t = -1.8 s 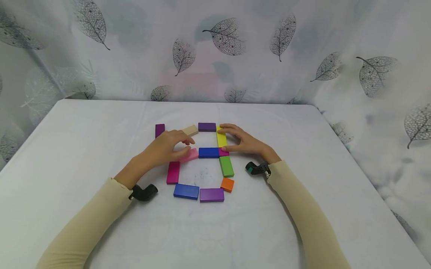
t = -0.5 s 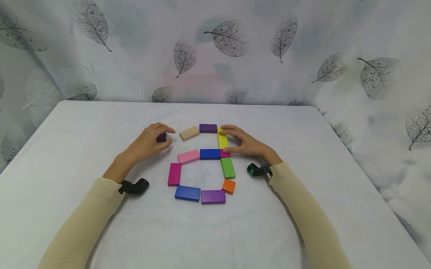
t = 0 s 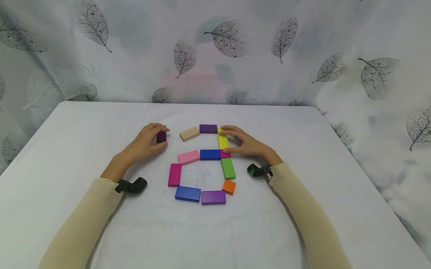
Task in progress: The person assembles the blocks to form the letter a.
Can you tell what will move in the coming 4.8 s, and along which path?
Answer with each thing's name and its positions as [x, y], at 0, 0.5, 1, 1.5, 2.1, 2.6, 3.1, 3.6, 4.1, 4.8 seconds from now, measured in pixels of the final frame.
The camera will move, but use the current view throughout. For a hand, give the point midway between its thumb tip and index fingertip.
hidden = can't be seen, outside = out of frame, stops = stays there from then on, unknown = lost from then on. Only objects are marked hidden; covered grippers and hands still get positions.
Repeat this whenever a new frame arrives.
dark purple rectangular block: [161, 134] [161, 136] [162, 138] [163, 139] [166, 140] [170, 140] [175, 141] [182, 144] [192, 151] [203, 161]
left hand: [169, 138] [167, 138] [168, 140] [169, 141] [172, 141] [176, 143] [181, 145] [188, 148] [198, 154] [208, 164]

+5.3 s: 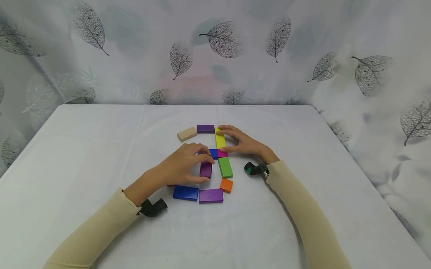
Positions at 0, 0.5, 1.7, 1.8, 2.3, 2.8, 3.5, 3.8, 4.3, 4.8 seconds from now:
dark purple rectangular block: [206, 170] [212, 180] [219, 191] [221, 192] [226, 191] [230, 188] [241, 193] stops
left hand: [212, 172] [219, 184] [222, 189] [223, 189] [226, 189] [230, 189] [240, 194] [243, 195] stops

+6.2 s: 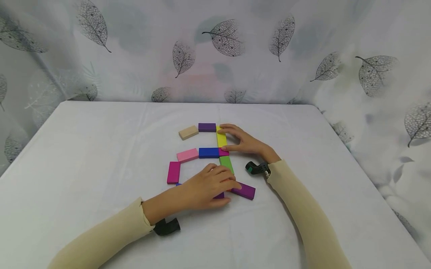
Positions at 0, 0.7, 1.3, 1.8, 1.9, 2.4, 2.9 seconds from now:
left hand: [237, 195] [214, 189] [196, 190] [192, 194] [191, 194] [191, 196] [195, 191]

